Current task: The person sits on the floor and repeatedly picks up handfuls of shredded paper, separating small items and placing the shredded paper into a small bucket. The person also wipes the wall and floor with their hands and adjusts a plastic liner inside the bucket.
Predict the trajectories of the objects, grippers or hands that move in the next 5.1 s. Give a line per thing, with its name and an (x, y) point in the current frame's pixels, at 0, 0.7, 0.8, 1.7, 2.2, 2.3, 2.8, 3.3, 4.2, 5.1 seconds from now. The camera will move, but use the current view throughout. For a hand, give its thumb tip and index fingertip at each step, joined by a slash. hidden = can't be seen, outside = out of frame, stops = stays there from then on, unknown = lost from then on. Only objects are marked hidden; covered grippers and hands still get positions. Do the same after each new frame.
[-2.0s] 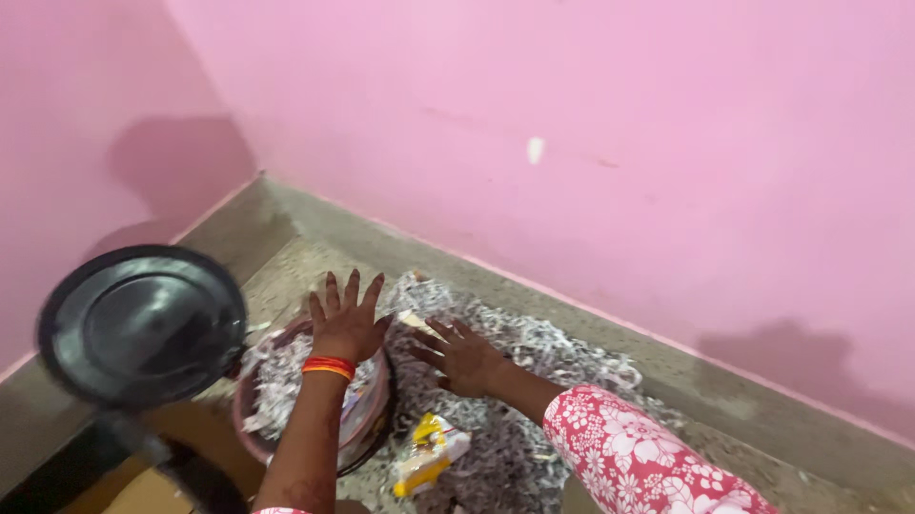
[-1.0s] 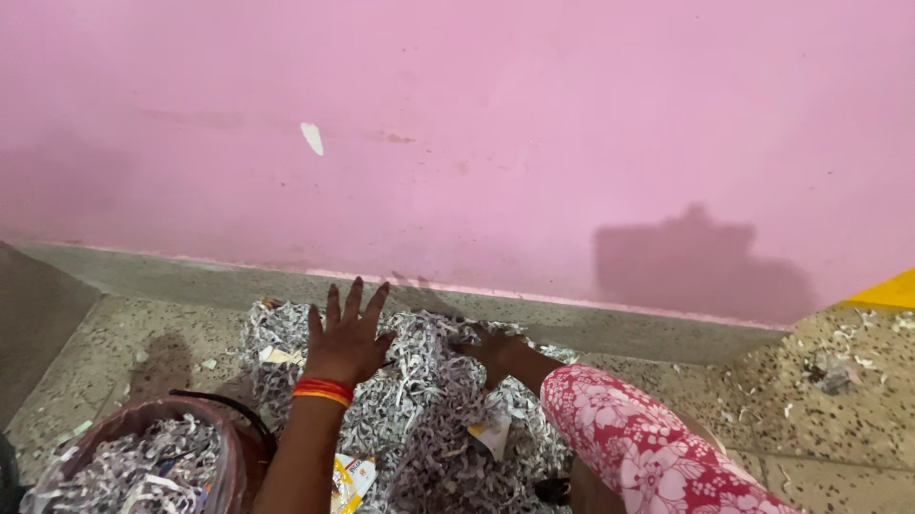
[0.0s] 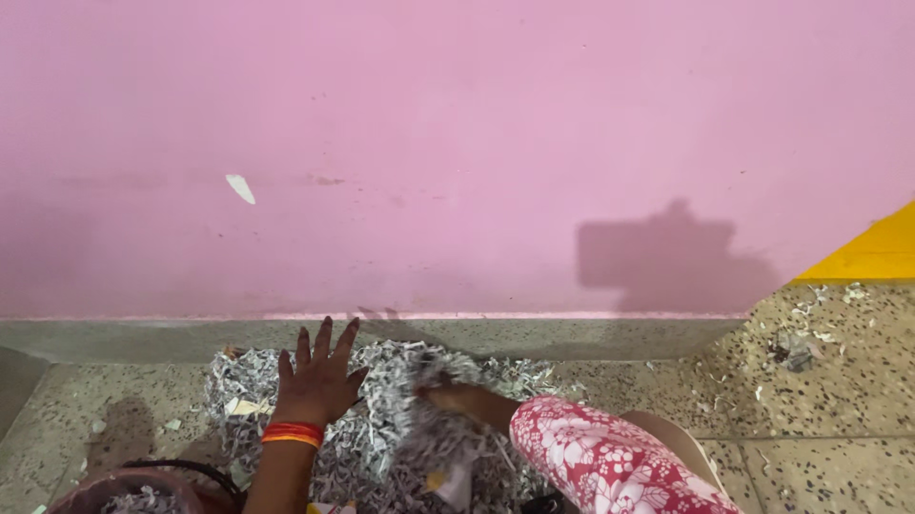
left hand: (365, 373)/(353, 322) (360, 372)/(350, 322) (361, 372)/(350, 323) (360, 367)/(347, 320) (318, 390)/(299, 347) (296, 402)/(273, 358) (196, 494)/(154, 452) outside outside outside
right hand: (411, 392)/(435, 370) (413, 396)/(430, 377) (405, 399)/(420, 375) (409, 394)/(441, 358) (407, 387)/(424, 352) (409, 393)/(421, 351) (315, 429)/(298, 380) (342, 445)/(347, 400) (289, 505)/(301, 484) (304, 455)/(296, 436)

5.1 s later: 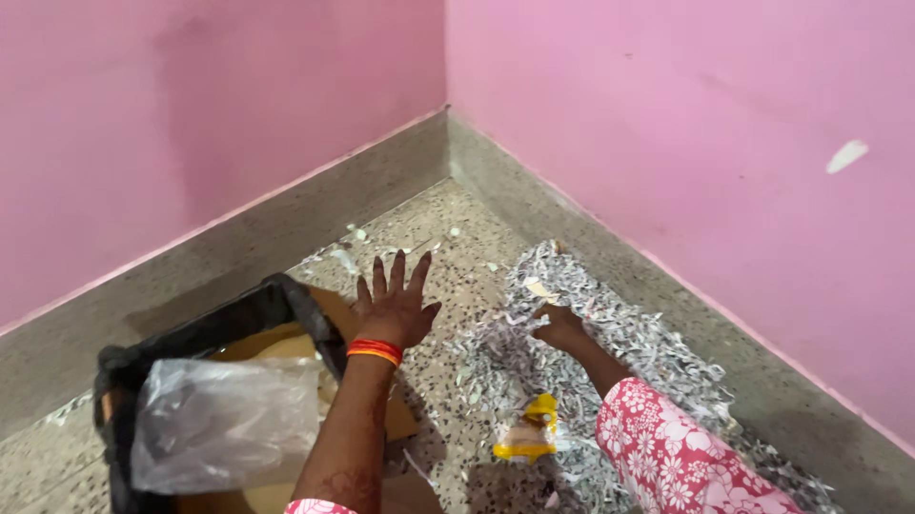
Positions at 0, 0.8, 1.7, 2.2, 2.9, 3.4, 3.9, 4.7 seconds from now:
left hand: (439, 304)/(426, 253) (566, 293)/(570, 237) (733, 288)/(748, 235) (733, 278)/(749, 220) (760, 277)/(781, 215) (911, 323)/outside outside (856, 302)/(909, 239)
right hand: (535, 336)/(536, 317) (639, 354)/(636, 339) (767, 316)/(790, 250) (769, 296)/(801, 234) (791, 285)/(836, 223) outside outside (913, 266)/outside

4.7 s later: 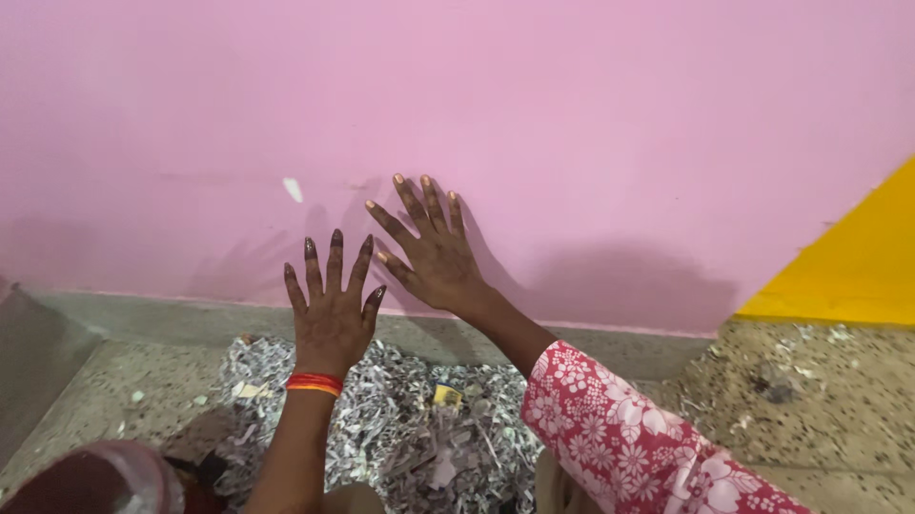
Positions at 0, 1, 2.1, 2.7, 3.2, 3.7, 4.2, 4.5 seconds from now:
small maroon bucket with black hinged lid and plastic liner: (103, 488) (103, 488) (103, 488) (103, 488) outside outside outside outside
left hand: (380, 291)/(368, 239) (127, 441)/(77, 398) outside outside outside outside outside outside
right hand: (379, 255)/(370, 205) (155, 396)/(118, 340) outside/(20, 491) outside/(60, 506) outside outside outside outside

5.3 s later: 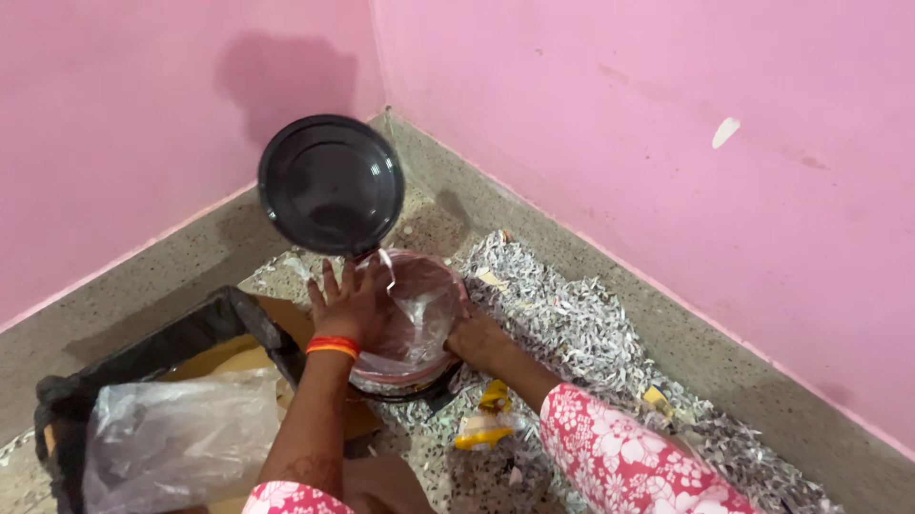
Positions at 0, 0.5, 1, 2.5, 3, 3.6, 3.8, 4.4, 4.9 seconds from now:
small maroon bucket with black hinged lid and plastic liner: (402, 324) (414, 332) (439, 319) stops
handful of shredded paper: hidden hidden hidden (601, 318) (602, 293) (698, 224) (706, 232) (684, 234) (635, 269)
left hand: (392, 312)/(372, 256) (408, 304)/(389, 247) (461, 242)/(446, 193) (578, 309)/(601, 262) (613, 327)/(634, 260) (652, 228)/(662, 209) (660, 224)/(664, 207) (587, 229)/(576, 219) (639, 268)/(618, 240)
right hand: (457, 352)/(454, 352) (461, 394)/(438, 368) (521, 285)/(511, 222) (611, 362)/(613, 307) (609, 301)/(608, 277) (700, 228)/(710, 214) (720, 234)/(739, 213) (710, 222)/(723, 202) (630, 298)/(629, 248)

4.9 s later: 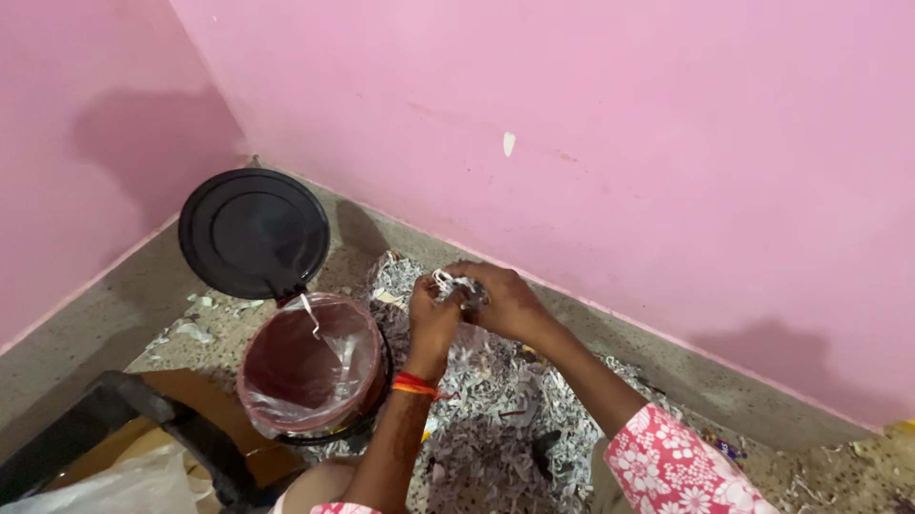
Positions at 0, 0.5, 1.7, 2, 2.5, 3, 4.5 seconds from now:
handful of shredded paper: (457, 288) (481, 267) (504, 252) (484, 256) (481, 246) (518, 236) (495, 265)
left hand: (463, 287)/(445, 266) (461, 316)/(453, 284) (438, 252)/(434, 246) (470, 262)/(473, 249) (484, 283)/(477, 242) (448, 246)/(451, 232) (485, 321)/(458, 264)
right hand: (455, 316)/(445, 273) (487, 258)/(489, 243) (513, 251)/(518, 224) (478, 273)/(471, 254) (494, 247)/(497, 219) (544, 233)/(553, 208) (501, 254)/(498, 237)

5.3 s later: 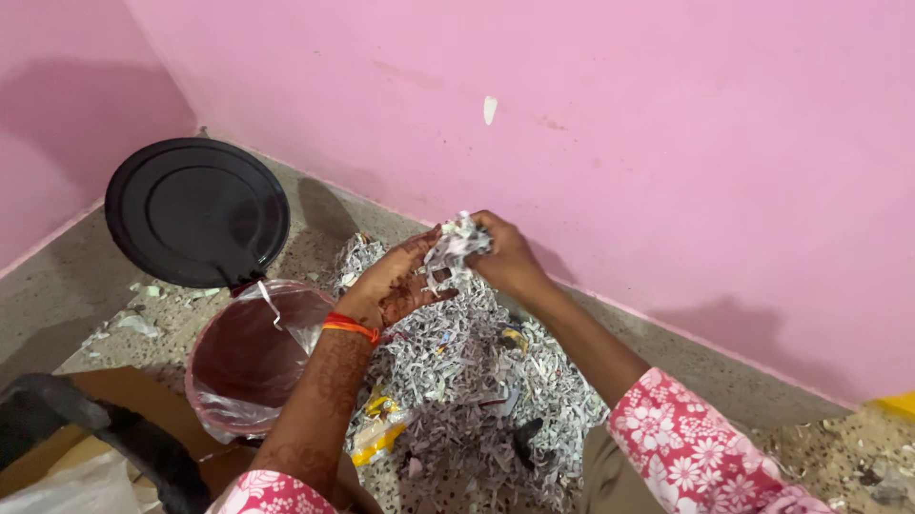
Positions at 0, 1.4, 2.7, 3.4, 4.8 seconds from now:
handful of shredded paper: (457, 246) hidden hidden (282, 352) (282, 352)
handful of shredded paper: hidden hidden hidden (422, 345) (453, 228)
left hand: (428, 237)/(444, 236) (360, 296)/(352, 254) (262, 325)/(247, 282) (351, 310)/(353, 264) (445, 242)/(441, 207)
right hand: (460, 262)/(456, 233) (405, 268)/(402, 241) (290, 417)/(291, 408) (440, 376)/(416, 341) (451, 240)/(454, 207)

